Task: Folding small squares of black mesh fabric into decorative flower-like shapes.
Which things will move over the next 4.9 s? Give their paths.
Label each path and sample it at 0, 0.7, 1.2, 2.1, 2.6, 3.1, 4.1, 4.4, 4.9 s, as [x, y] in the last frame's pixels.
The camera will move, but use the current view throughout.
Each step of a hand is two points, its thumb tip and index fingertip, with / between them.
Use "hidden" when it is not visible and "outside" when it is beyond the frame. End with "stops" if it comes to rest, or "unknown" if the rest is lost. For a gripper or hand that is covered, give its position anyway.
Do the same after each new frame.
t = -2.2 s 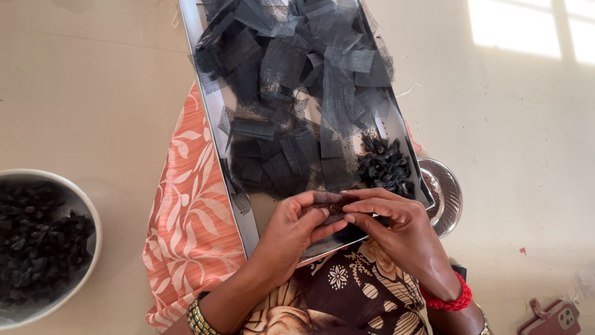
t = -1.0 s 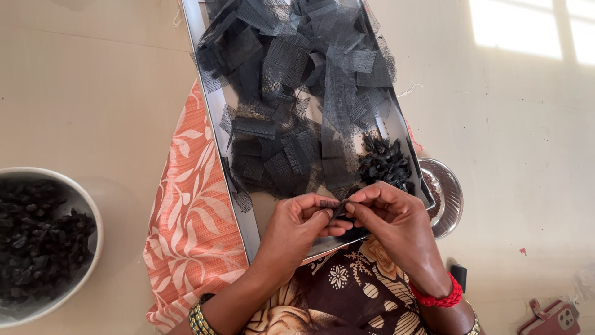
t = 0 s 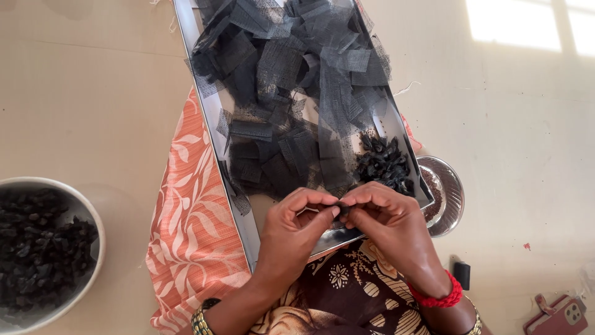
black mesh square: [341, 208] [335, 207] [346, 210] [348, 210] [344, 214] [353, 215] [354, 220] [343, 212] [352, 221]
left hand: [333, 212]/[335, 204] [333, 212]/[324, 188] [334, 206]/[343, 202] [341, 215]/[346, 206] [337, 212]/[340, 207] [349, 224]/[350, 220] [350, 230]/[356, 219] [331, 203]/[345, 207] [348, 229]/[348, 224]
right hand: [350, 212]/[341, 204] [345, 216]/[335, 203] [357, 206]/[350, 199] [356, 209]/[350, 205] [349, 231]/[341, 206] [361, 215]/[356, 212] [360, 219]/[355, 217] [353, 217]/[349, 212] [358, 217]/[354, 213]

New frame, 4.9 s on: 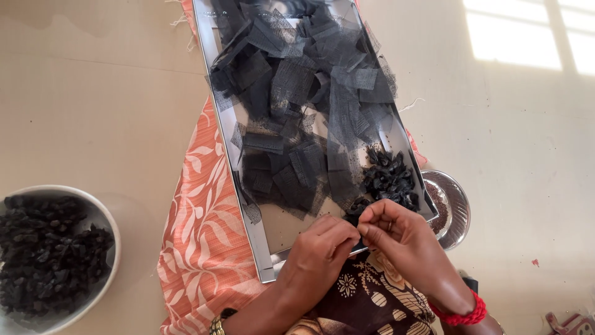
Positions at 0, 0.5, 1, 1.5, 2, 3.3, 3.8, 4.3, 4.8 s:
black mesh square: hidden hidden hidden hidden hidden hidden [321, 173] [348, 192] [345, 199]
left hand: [355, 240]/[354, 235] [359, 238]/[361, 231] [349, 240]/[350, 235] [351, 235]/[350, 218] [347, 238]/[348, 234] [348, 242]/[354, 233] [343, 231]/[349, 226] [328, 212]/[330, 196] [325, 206]/[331, 208]
right hand: [364, 228]/[361, 225] [371, 228]/[366, 219] [361, 231]/[359, 222] [357, 231]/[354, 221] [358, 232]/[357, 226] [314, 172]/[294, 141] [337, 166]/[331, 160] [375, 185]/[373, 177] [374, 202]/[373, 204]

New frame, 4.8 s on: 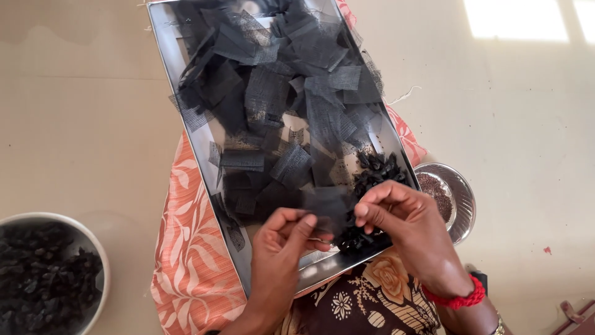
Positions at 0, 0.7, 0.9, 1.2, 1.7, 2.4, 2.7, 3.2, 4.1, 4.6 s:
black mesh square: [330, 208] [357, 205] [348, 211] [339, 216] [338, 235] [343, 234] [342, 236] [346, 240] [340, 243] [346, 242]
left hand: [309, 218]/[316, 218] [292, 208]/[291, 193] [305, 215]/[279, 182] [321, 223]/[309, 191] [333, 226]/[342, 223] [333, 231]/[345, 224] [333, 233]/[345, 226] [334, 235]/[348, 231] [336, 241]/[353, 236] [334, 239]/[350, 235]
right hand: [361, 210]/[360, 212] [375, 193]/[370, 188] [371, 200]/[366, 195] [359, 220]/[355, 212] [447, 179]/[442, 173] [418, 217]/[421, 213] [430, 219]/[424, 211] [453, 209]/[446, 201] [369, 244]/[354, 233] [432, 216]/[420, 205]

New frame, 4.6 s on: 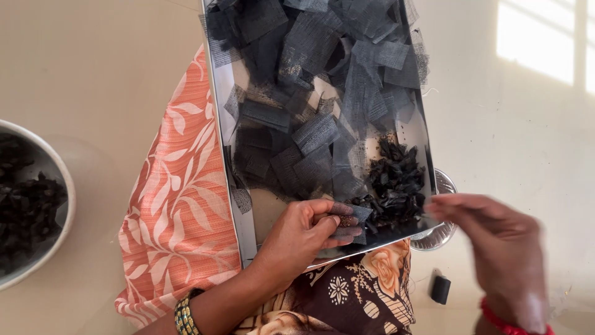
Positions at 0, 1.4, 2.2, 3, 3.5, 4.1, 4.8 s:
black mesh square: [349, 223] [350, 219] [354, 215] [363, 213] [360, 219] [372, 215] [368, 222]
left hand: [338, 218]/[354, 217] [339, 220]/[356, 220] [344, 215]/[359, 222] [348, 214]/[355, 208] [355, 224]/[353, 216] [357, 222]/[365, 212] [361, 224]/[364, 215]
right hand: [443, 214]/[434, 202] [366, 225]/[365, 215] [373, 221]/[369, 215] [381, 221]/[382, 199] [368, 225]/[366, 215] [384, 217]/[381, 205] [378, 227]/[372, 215]

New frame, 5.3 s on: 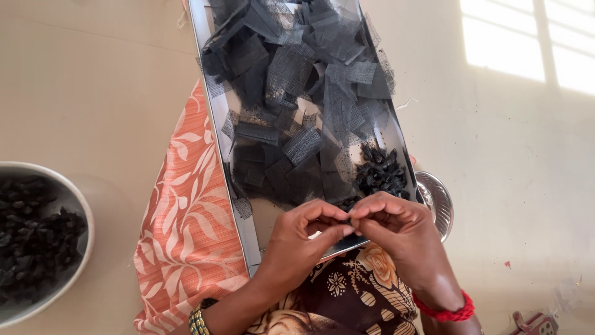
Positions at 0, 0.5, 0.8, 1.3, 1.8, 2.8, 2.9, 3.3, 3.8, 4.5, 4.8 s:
black mesh square: [352, 224] [351, 228] [352, 229] [353, 228] [354, 227] [357, 244] [360, 246] [361, 234] [360, 239] [354, 243] [360, 236]
left hand: [347, 231]/[346, 221] [343, 230]/[344, 224] [349, 235]/[347, 229] [342, 225]/[349, 220] [345, 226]/[352, 218] [353, 253]/[351, 248] [355, 257]/[351, 253] [340, 222]/[353, 221] [352, 244]/[355, 240] [349, 241]/[352, 241] [354, 237]/[353, 233]
right hand: [360, 224]/[355, 217] [359, 234]/[351, 221] [361, 230]/[354, 220] [367, 227]/[358, 220] [365, 230]/[357, 220] [363, 244]/[356, 241] [367, 243]/[362, 239] [372, 237]/[372, 226] [368, 240]/[359, 234] [360, 245]/[362, 241] [367, 236]/[366, 232]

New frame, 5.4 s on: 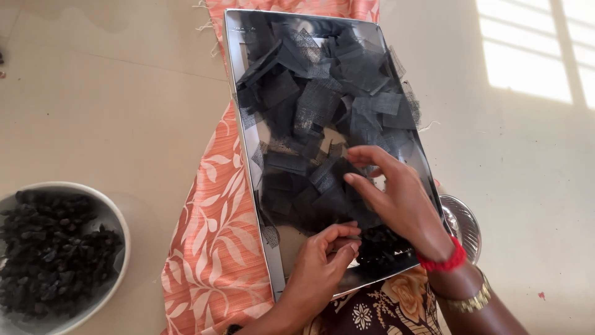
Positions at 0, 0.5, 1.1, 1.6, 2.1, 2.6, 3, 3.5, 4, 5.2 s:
black mesh square: [328, 173] [370, 210] [355, 247] [359, 248] [356, 251] [361, 255] [359, 254] [361, 255] [365, 252] [377, 253]
left hand: [356, 246]/[359, 236] [356, 237]/[351, 214] [347, 244]/[355, 242] [356, 245]/[366, 247] [352, 250]/[361, 238] [355, 250]/[365, 246] [355, 249]/[370, 249] stops
right hand: [351, 174]/[352, 151] [391, 211]/[390, 198] [451, 218]/[448, 212] [416, 247]/[414, 237] [425, 254]/[425, 255] [472, 238]/[466, 226] [381, 252]/[372, 243] [387, 258]/[378, 246] [461, 231]/[453, 220] [388, 255]/[379, 248]

